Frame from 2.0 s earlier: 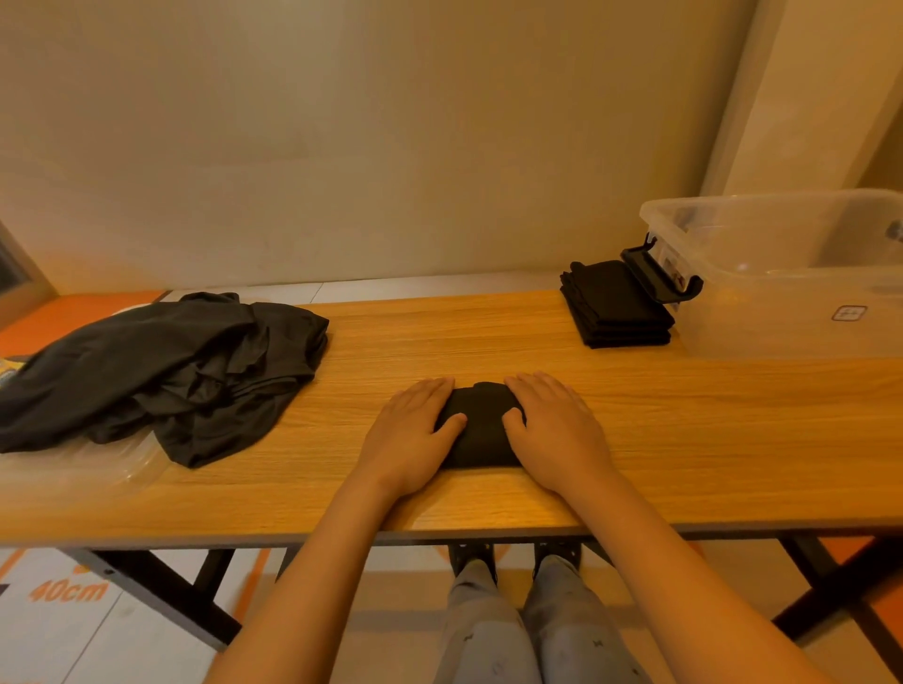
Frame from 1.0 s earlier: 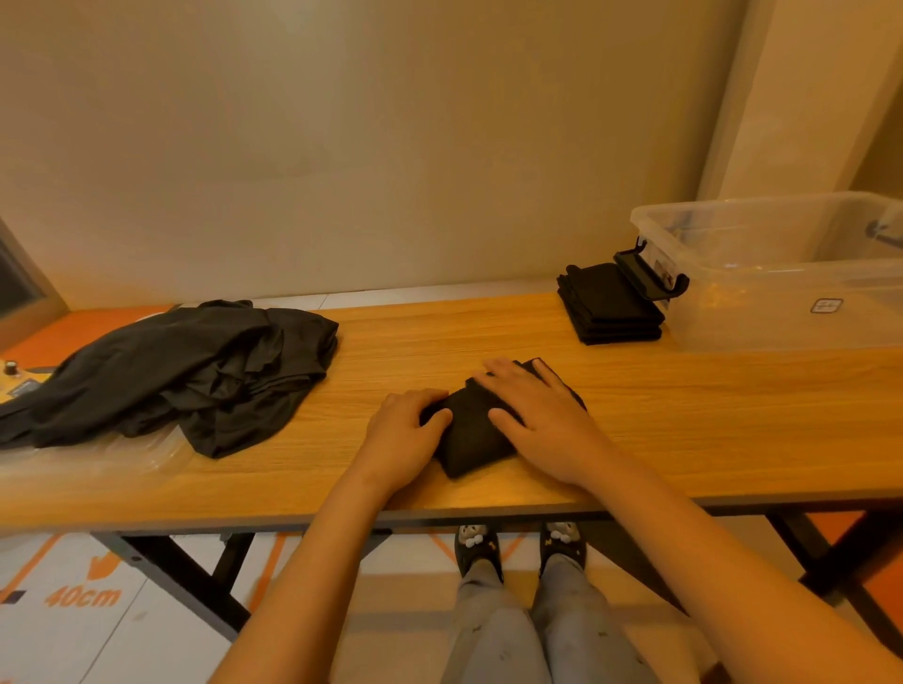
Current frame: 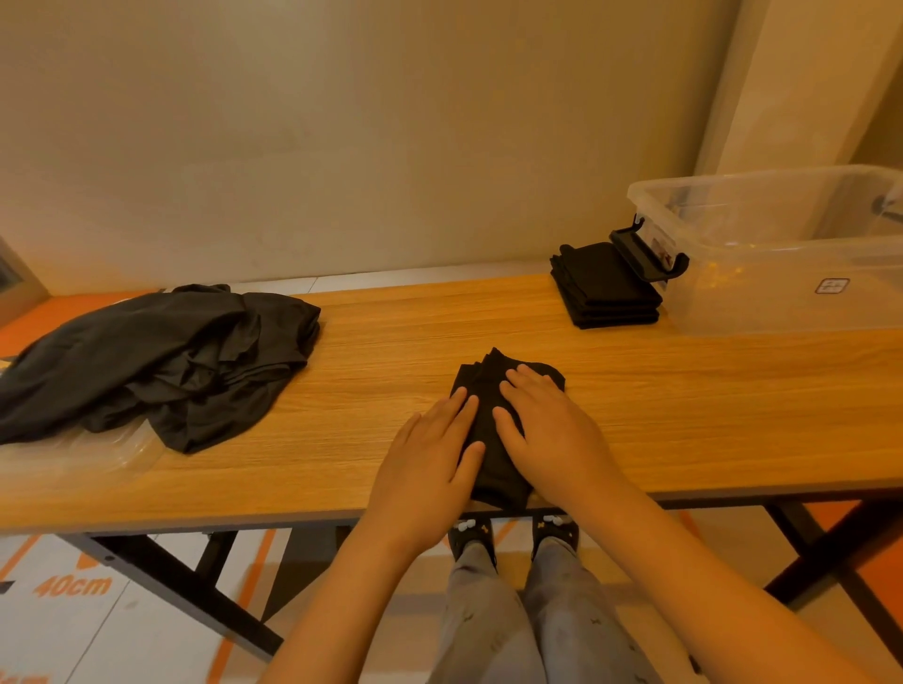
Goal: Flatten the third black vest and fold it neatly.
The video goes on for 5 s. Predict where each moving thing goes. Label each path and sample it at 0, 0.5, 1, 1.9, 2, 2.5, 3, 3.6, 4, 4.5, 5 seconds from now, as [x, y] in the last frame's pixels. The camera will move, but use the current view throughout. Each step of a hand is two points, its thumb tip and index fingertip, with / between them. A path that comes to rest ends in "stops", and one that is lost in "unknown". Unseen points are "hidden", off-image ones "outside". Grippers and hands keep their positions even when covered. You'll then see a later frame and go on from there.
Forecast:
folded black vest: [499, 427] [512, 450] [509, 480] [645, 350] [640, 298] [628, 207] [603, 234] [596, 225] [601, 222] [598, 235] [591, 230]
left hand: [480, 436]/[475, 385] [485, 465]/[468, 410] [486, 485]/[521, 519] [564, 357]/[568, 336] [566, 315]/[568, 301] [581, 227]/[589, 235] [564, 252]/[570, 259] [553, 249]/[561, 256] [560, 247]/[569, 252] [559, 259]/[566, 258] [570, 233]/[585, 210]
right hand: [494, 400]/[500, 365] [555, 467]/[547, 459] [533, 488]/[558, 480] [605, 393]/[602, 370] [598, 357]/[607, 338] [609, 253]/[616, 260] [583, 282]/[588, 289] [574, 278]/[584, 272] [604, 275]/[595, 283] [601, 293]/[598, 306] [580, 252]/[587, 232]

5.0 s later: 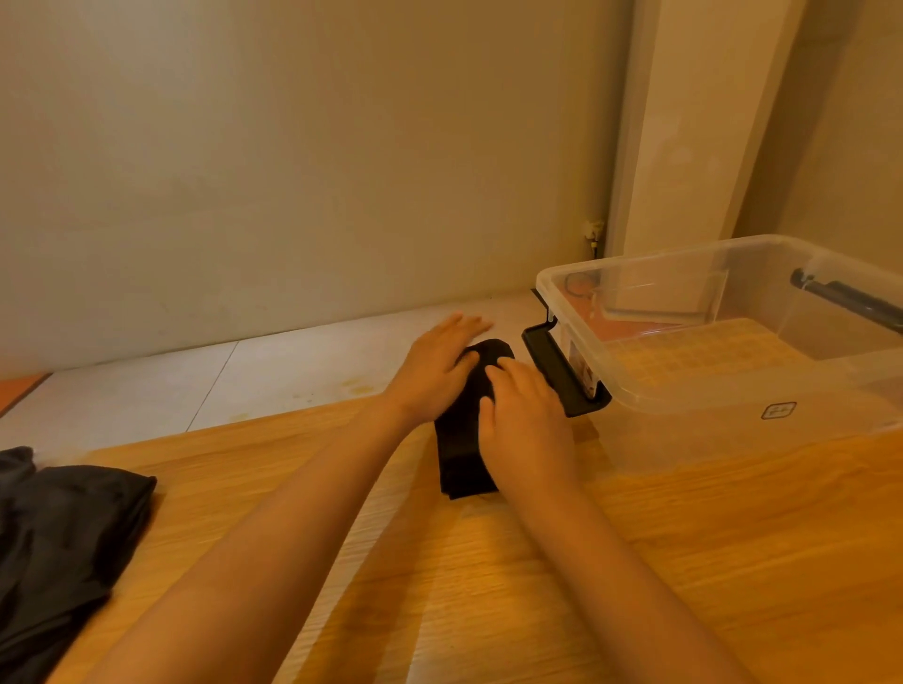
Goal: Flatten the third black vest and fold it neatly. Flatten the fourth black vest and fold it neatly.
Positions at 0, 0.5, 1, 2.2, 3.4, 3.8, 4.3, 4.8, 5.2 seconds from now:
folded black vest: [477, 395] [489, 401] [493, 395] [534, 377] [535, 360] stops
stack of folded black vests: [468, 472] [468, 472] [473, 473] [580, 433] [548, 410] stops
black sleeveless vest: outside outside outside outside outside outside outside [111, 421] [341, 374]
left hand: [471, 346]/[487, 314] [491, 379]/[501, 347] [461, 397]/[435, 370] [495, 386]/[479, 357] outside outside outside outside [39, 296]/[45, 282]
right hand: [480, 387]/[488, 353] [473, 417]/[498, 371] [446, 469]/[467, 443] [506, 461]/[510, 409] outside outside outside outside outside

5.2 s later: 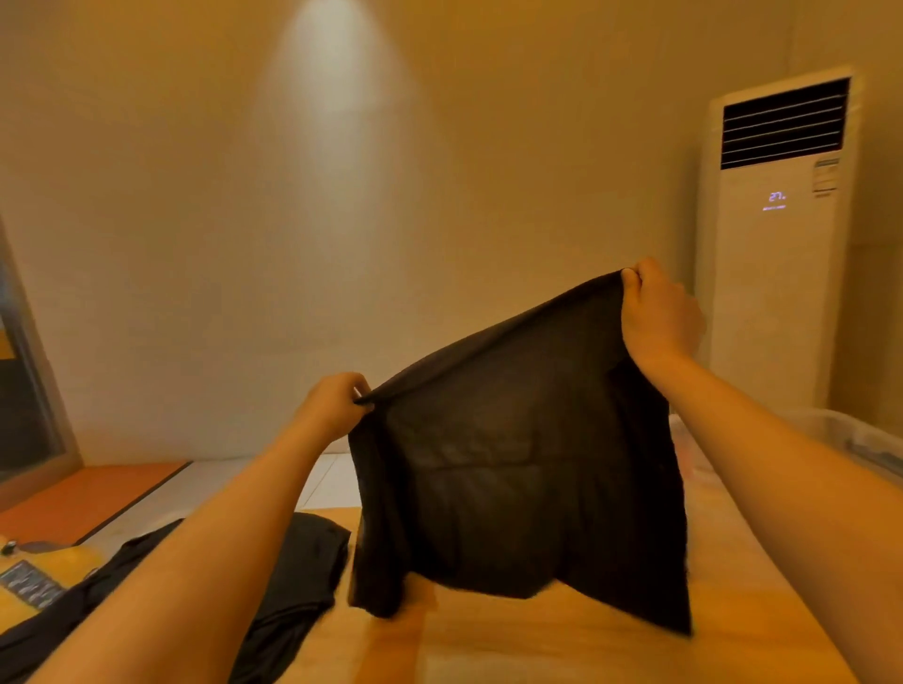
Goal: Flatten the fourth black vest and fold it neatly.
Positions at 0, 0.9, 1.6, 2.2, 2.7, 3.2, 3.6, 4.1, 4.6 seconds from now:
black sleeveless vest: [522, 458] [533, 438] [513, 613] [502, 599] [484, 610] [483, 440] [497, 449] [518, 494] [490, 465]
left hand: [369, 403]/[368, 397] [370, 350]/[366, 348] [497, 644]/[484, 574] [369, 623]/[368, 636] [346, 584]/[346, 586] [315, 323]/[312, 320] [281, 219]/[285, 219] [348, 300]/[334, 308] [336, 299]/[335, 294]
right hand: [635, 266]/[636, 288] [704, 301]/[696, 320] [532, 556]/[524, 546] [613, 641]/[609, 611] [643, 538]/[631, 534] [610, 322]/[628, 329] [696, 174]/[688, 193] [639, 264]/[630, 269] [602, 286]/[587, 281]

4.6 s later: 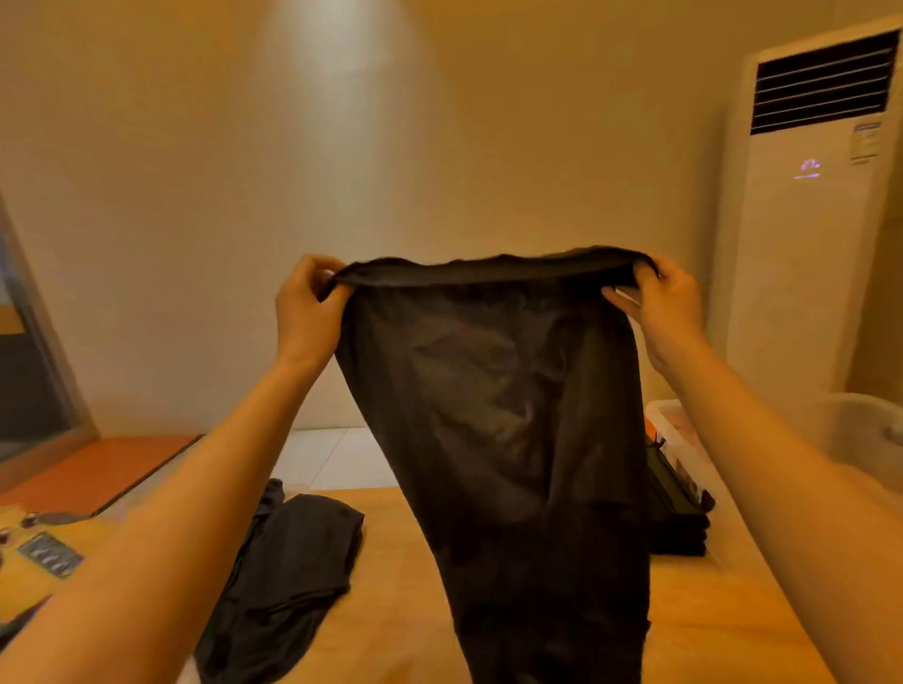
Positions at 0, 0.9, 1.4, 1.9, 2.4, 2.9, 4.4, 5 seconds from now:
black sleeveless vest: [515, 458] [523, 629] [517, 664] [535, 584] [496, 392] [520, 346] [501, 479] [510, 456]
left hand: [347, 278]/[346, 273] [503, 589]/[493, 569] [510, 593]/[503, 584] [396, 445]/[392, 450] [279, 218]/[284, 215] [271, 134]/[265, 112] [318, 366]/[326, 366] [270, 300]/[288, 303]
right hand: [637, 264]/[621, 258] [511, 591]/[512, 608] [495, 564]/[489, 567] [621, 432]/[626, 443] [729, 217]/[711, 203] [793, 85]/[798, 61] [630, 336]/[629, 329] [693, 235]/[668, 249]

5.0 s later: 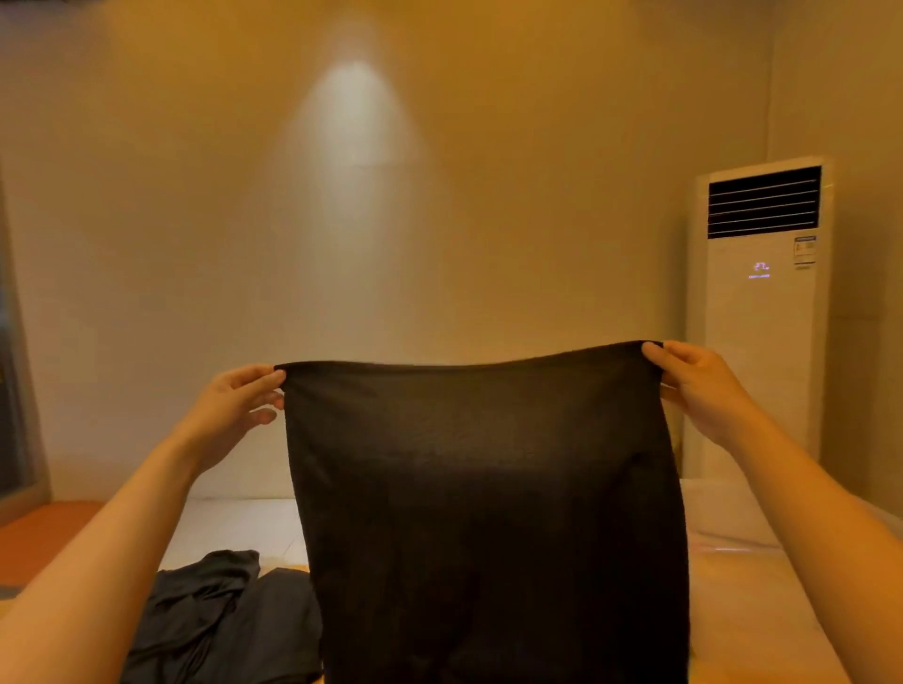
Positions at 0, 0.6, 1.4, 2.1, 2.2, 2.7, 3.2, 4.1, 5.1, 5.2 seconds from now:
black sleeveless vest: [491, 529] [458, 474] [465, 526] outside outside outside outside outside outside outside
left hand: [281, 374]/[297, 377] [321, 383]/[324, 384] [274, 494]/[286, 496] outside outside outside outside outside outside outside
right hand: [645, 339]/[628, 347] [575, 374]/[574, 375] [628, 464]/[616, 464] outside outside outside outside outside outside/[546, 674] outside

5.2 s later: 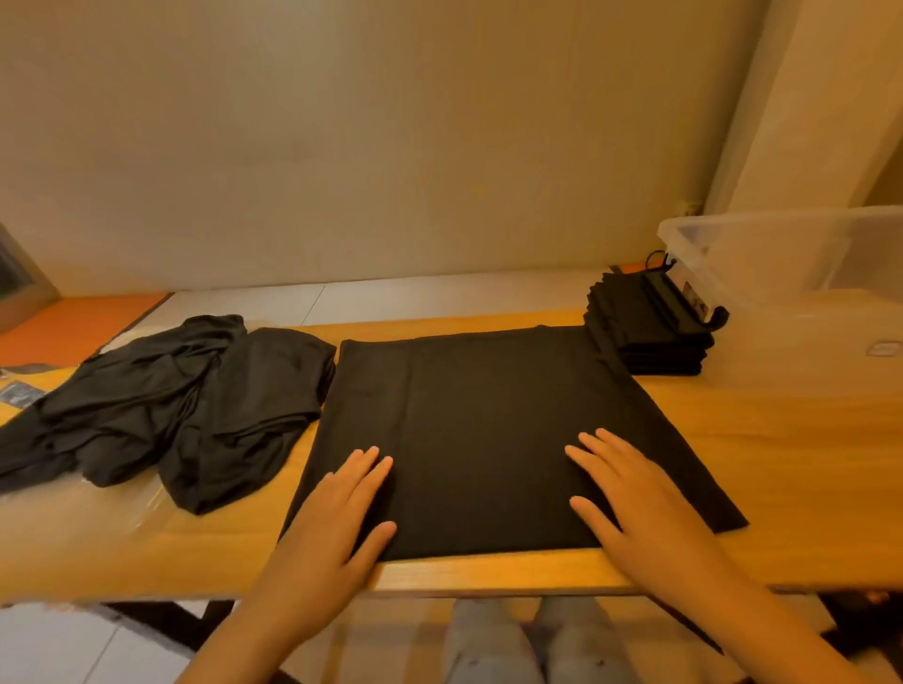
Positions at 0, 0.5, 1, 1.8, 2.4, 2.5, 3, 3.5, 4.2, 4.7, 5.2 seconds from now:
black sleeveless vest: [487, 441] [499, 470] [484, 489] [365, 401] [490, 435] [479, 437] [493, 443] [468, 449] stops
left hand: [398, 533]/[394, 451] [342, 581]/[360, 517] [282, 624]/[302, 577] [33, 79]/[51, 75] [510, 314]/[497, 283] [501, 340]/[485, 307] [510, 375]/[503, 338] [413, 416]/[391, 381] [397, 343]/[389, 324] [387, 307]/[375, 289] [417, 460]/[418, 408]
right hand: [565, 483]/[564, 423] [654, 661]/[621, 532] [712, 628]/[655, 552] [623, 196]/[588, 204] [647, 394]/[646, 368] [586, 390]/[574, 364] [540, 476]/[557, 422] [541, 445]/[533, 392] [523, 330]/[534, 310] [523, 323]/[533, 291] [521, 438]/[523, 393]

